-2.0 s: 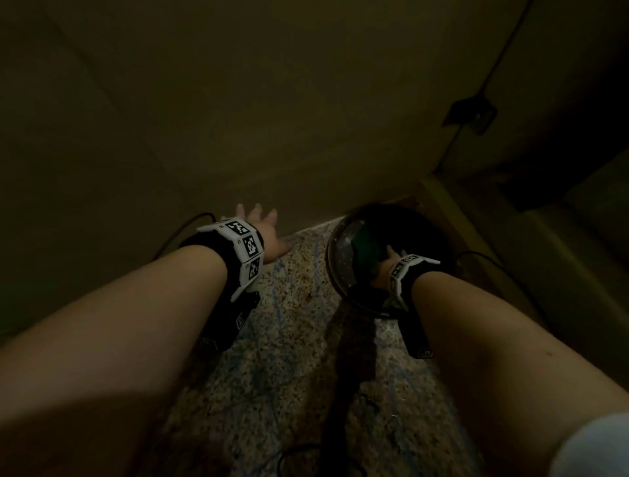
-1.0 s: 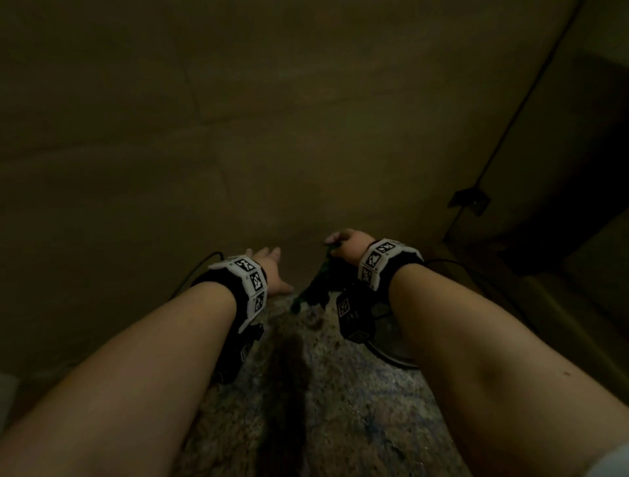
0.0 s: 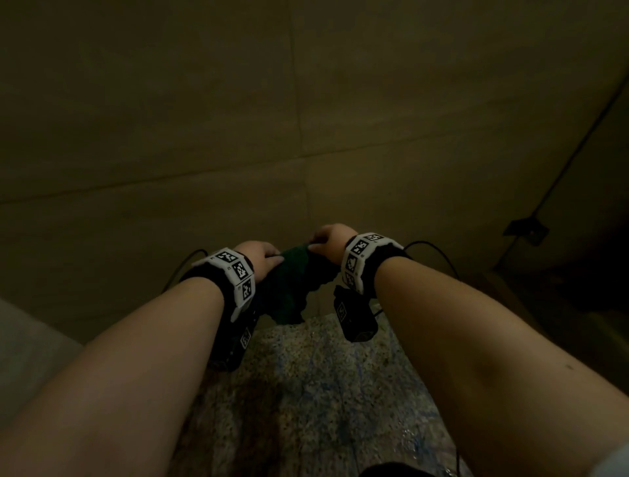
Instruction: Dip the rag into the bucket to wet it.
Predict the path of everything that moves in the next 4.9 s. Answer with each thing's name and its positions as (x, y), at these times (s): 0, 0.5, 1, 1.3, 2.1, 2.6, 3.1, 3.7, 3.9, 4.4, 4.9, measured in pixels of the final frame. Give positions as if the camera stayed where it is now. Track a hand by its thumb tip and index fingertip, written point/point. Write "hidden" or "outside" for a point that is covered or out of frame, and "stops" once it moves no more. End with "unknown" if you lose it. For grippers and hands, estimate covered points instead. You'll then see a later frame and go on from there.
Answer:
dark green rag: (292, 279) (318, 249) (312, 250) (312, 254) (315, 231) (308, 241) (298, 248) (297, 254) (295, 263) (286, 266) (275, 269)
left hand: (283, 255)/(279, 260) (303, 218)/(296, 223) (317, 228)/(300, 219) (309, 229)/(303, 231) (290, 211)/(289, 213) (276, 216)/(269, 217) (239, 239)/(285, 229) (271, 269)/(270, 256) (270, 252)/(268, 252) (269, 264)/(246, 270) (256, 244)/(269, 238)
right hand: (308, 245)/(310, 246) (330, 199)/(334, 207) (328, 220)/(336, 214) (334, 214)/(350, 234) (349, 192)/(349, 201) (334, 219)/(341, 204) (368, 220)/(345, 207) (345, 210)/(338, 214) (332, 219)/(334, 205) (320, 221)/(322, 206) (296, 249)/(298, 266)

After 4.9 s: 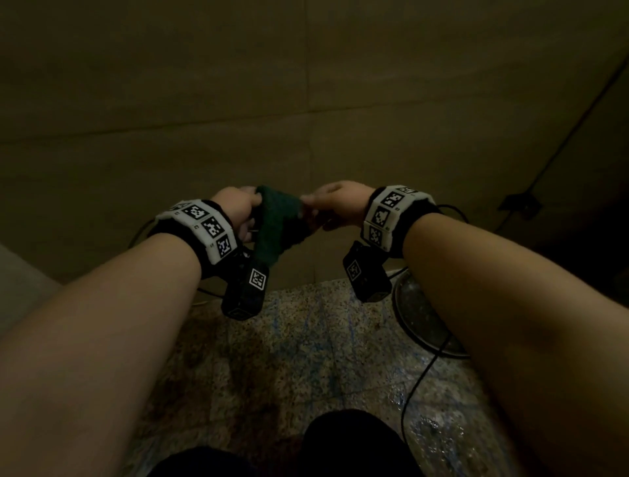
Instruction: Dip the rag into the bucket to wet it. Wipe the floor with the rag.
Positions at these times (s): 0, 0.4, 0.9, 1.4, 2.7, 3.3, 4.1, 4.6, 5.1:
dark green rag: (278, 222) (278, 232) (338, 262) (356, 297) (355, 294) (368, 289) (373, 288) (363, 288) (359, 300)
left hand: (260, 197)/(272, 194) (250, 197)/(266, 208) (308, 250)/(307, 249) (331, 321)/(321, 293) (335, 345)/(322, 296) stops
right hand: (300, 202)/(302, 218) (295, 218)/(316, 208) (348, 240)/(366, 235) (369, 297)/(383, 284) (354, 315)/(352, 293) (368, 300)/(369, 284) (371, 301)/(369, 283) (365, 300)/(358, 282) (365, 313)/(352, 295)

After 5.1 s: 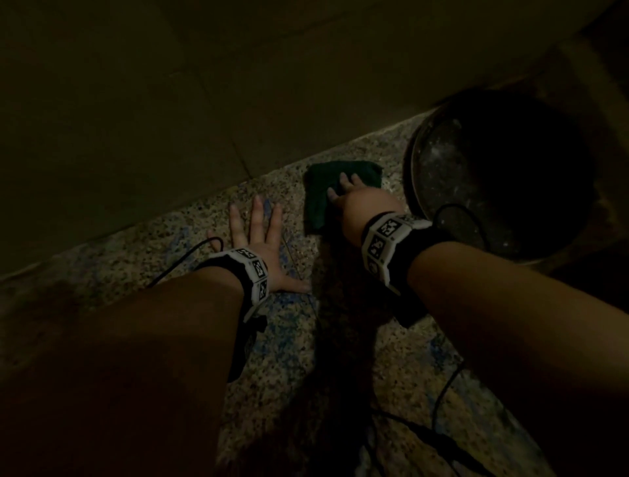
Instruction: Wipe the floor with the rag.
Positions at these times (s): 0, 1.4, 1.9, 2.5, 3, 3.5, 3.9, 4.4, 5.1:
dark green rag: (341, 196) (339, 221) (339, 225) (334, 227) (342, 222) (299, 201) (297, 243) (262, 206) (241, 210)
left hand: (314, 290)/(277, 206) (312, 290)/(276, 207) (307, 285)/(278, 207) (215, 292)/(197, 195) (252, 294)/(216, 234) (248, 313)/(226, 247) (225, 318)/(222, 255) (227, 320)/(220, 258) (218, 319)/(217, 262)
right hand: (356, 220)/(327, 187) (360, 252)/(325, 220) (339, 275)/(326, 221) (308, 271)/(292, 217) (318, 254)/(305, 211) (293, 239)/(258, 205) (300, 284)/(256, 253) (258, 256)/(224, 214) (250, 252)/(208, 216)

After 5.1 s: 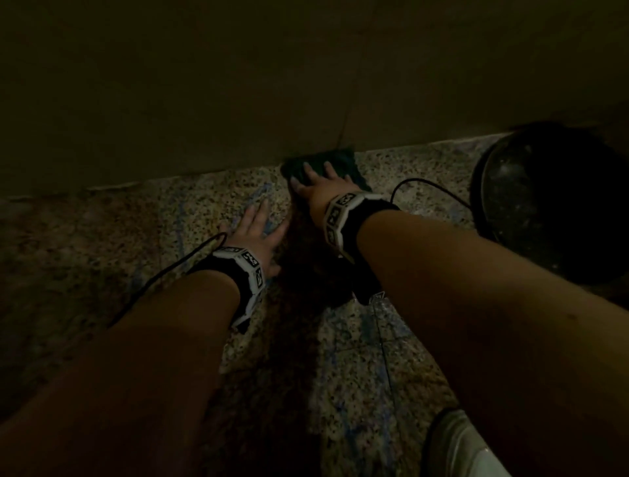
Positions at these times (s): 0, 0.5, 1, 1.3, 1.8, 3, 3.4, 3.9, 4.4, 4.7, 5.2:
dark green rag: (324, 178) (333, 210) (315, 184) (316, 216) (287, 193) (283, 223) (277, 217) (264, 188) (256, 220) (235, 191) (233, 225)
left hand: (278, 272)/(285, 222) (287, 270)/(269, 212) (271, 270)/(268, 211) (277, 274)/(234, 218) (249, 292)/(238, 225) (190, 285)/(165, 226) (205, 269)/(191, 215) (205, 279)/(192, 220) (208, 279)/(191, 219) (203, 278)/(193, 220) (219, 264)/(185, 212)
right hand: (323, 217)/(290, 178) (327, 248)/(296, 211) (311, 226)/(279, 190) (323, 249)/(278, 220) (292, 232)/(252, 202) (317, 243)/(282, 212) (300, 245)/(266, 214) (270, 221)/(237, 183) (271, 252)/(228, 225) (240, 224)/(208, 191) (258, 216)/(256, 183)

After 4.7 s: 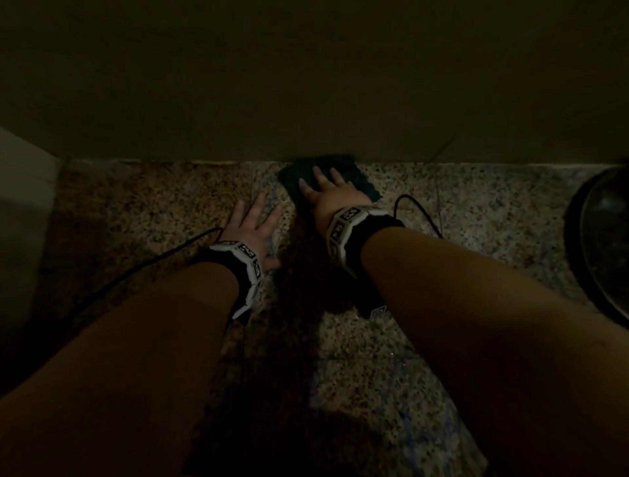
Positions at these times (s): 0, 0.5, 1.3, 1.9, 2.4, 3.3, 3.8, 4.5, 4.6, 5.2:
dark green rag: (326, 184) (323, 217) (322, 195) (305, 214) (289, 216) (263, 220) (252, 190) (241, 240) (238, 221) (224, 223)
left hand: (282, 263)/(278, 205) (304, 253)/(277, 196) (315, 216)/(332, 183) (285, 227)/(319, 198) (271, 240)/(295, 203) (245, 247)/(266, 205) (235, 218)/(255, 174) (221, 270)/(247, 221) (223, 255)/(241, 206) (206, 257)/(227, 207)
right hand: (327, 217)/(299, 180) (351, 212)/(352, 179) (390, 237)/(385, 198) (372, 244)/(367, 200) (372, 242)/(367, 199) (371, 237)/(367, 196) (332, 249)/(327, 205) (327, 247)/(313, 200) stops

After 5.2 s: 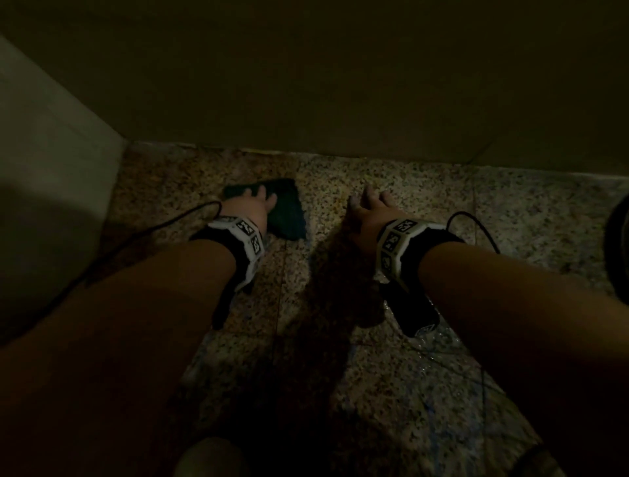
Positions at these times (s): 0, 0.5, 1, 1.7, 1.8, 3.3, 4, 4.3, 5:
dark green rag: (266, 208) (259, 191) (252, 199) (227, 170) (229, 176) (189, 176) (174, 213) (170, 172) (160, 240)
left hand: (248, 237)/(269, 194) (249, 213)/(256, 177) (239, 226)/(250, 185) (215, 173)/(222, 155) (214, 194)/(222, 165) (175, 191)/(180, 163) (165, 247)/(173, 199) (155, 187)/(158, 165) (149, 277)/(159, 228)
right hand: (359, 238)/(349, 197) (350, 249)/(338, 204) (346, 242)/(338, 204) (335, 242)/(313, 200) (335, 240)/(313, 199) (293, 228)/(280, 187) (291, 232)/(281, 190) (288, 233)/(280, 192) (292, 245)/(281, 200)

